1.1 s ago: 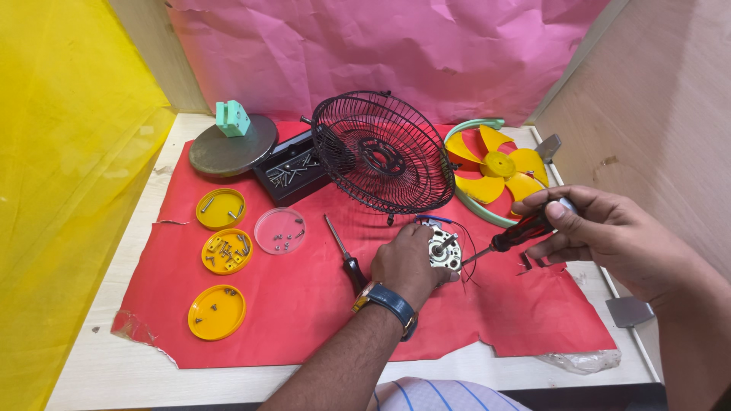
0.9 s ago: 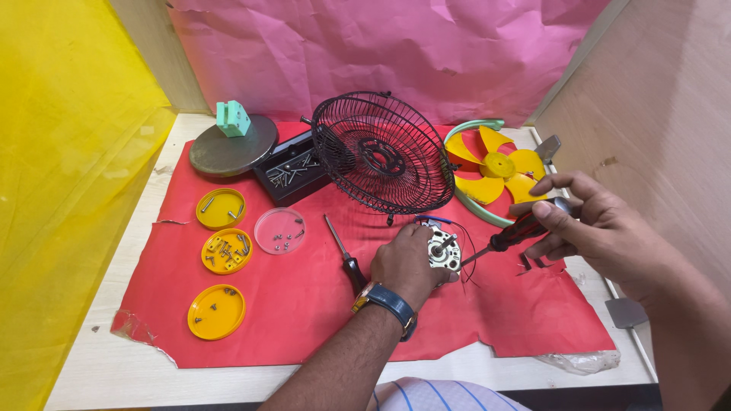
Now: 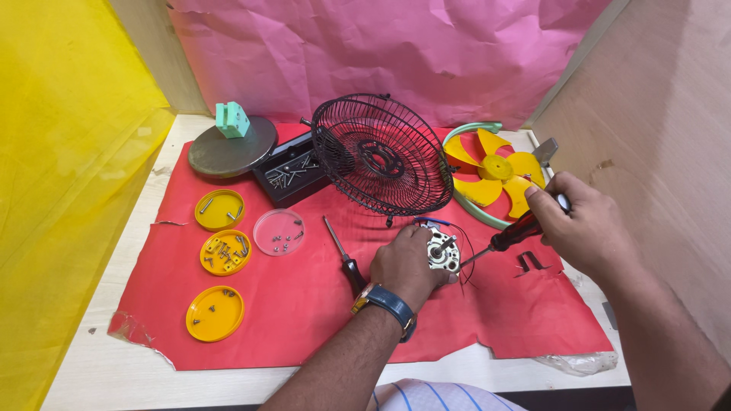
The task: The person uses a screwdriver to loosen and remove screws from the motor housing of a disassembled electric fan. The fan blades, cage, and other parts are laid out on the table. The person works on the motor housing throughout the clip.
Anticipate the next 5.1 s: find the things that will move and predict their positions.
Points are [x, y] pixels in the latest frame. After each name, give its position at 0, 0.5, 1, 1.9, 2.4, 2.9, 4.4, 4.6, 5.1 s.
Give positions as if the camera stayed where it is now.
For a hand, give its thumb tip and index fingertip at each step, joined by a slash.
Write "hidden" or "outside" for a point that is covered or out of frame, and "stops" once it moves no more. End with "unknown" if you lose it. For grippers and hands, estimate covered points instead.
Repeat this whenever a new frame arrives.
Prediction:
right hand: [528, 190]/[540, 204] [564, 197]/[525, 196] [543, 182]/[546, 199] [541, 196]/[539, 206] [580, 211]/[544, 202] [553, 184]/[546, 202] [569, 213]/[547, 209] [552, 209]/[546, 198] [535, 193]/[542, 192]

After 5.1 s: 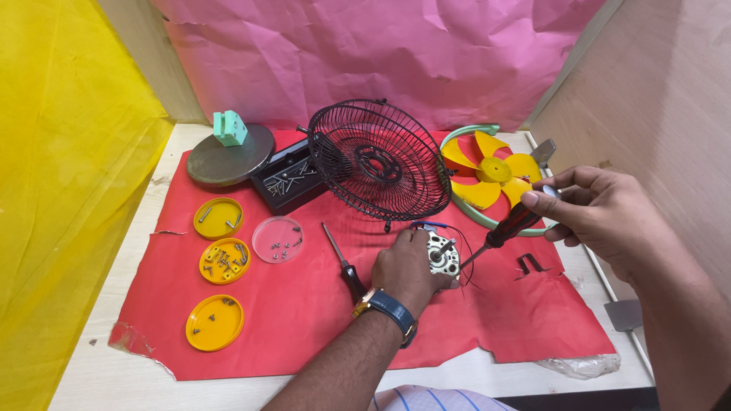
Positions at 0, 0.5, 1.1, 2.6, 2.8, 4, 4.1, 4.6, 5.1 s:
black and red handled screwdriver: [509, 226] [517, 232] [569, 234] [534, 253] stops
left hand: [456, 289]/[423, 241] [456, 287]/[425, 240] [450, 269]/[413, 235] [445, 271]/[407, 239] stops
right hand: [533, 196]/[540, 195] [535, 192]/[570, 226] [636, 194]/[644, 225] [572, 219]/[570, 231] stops

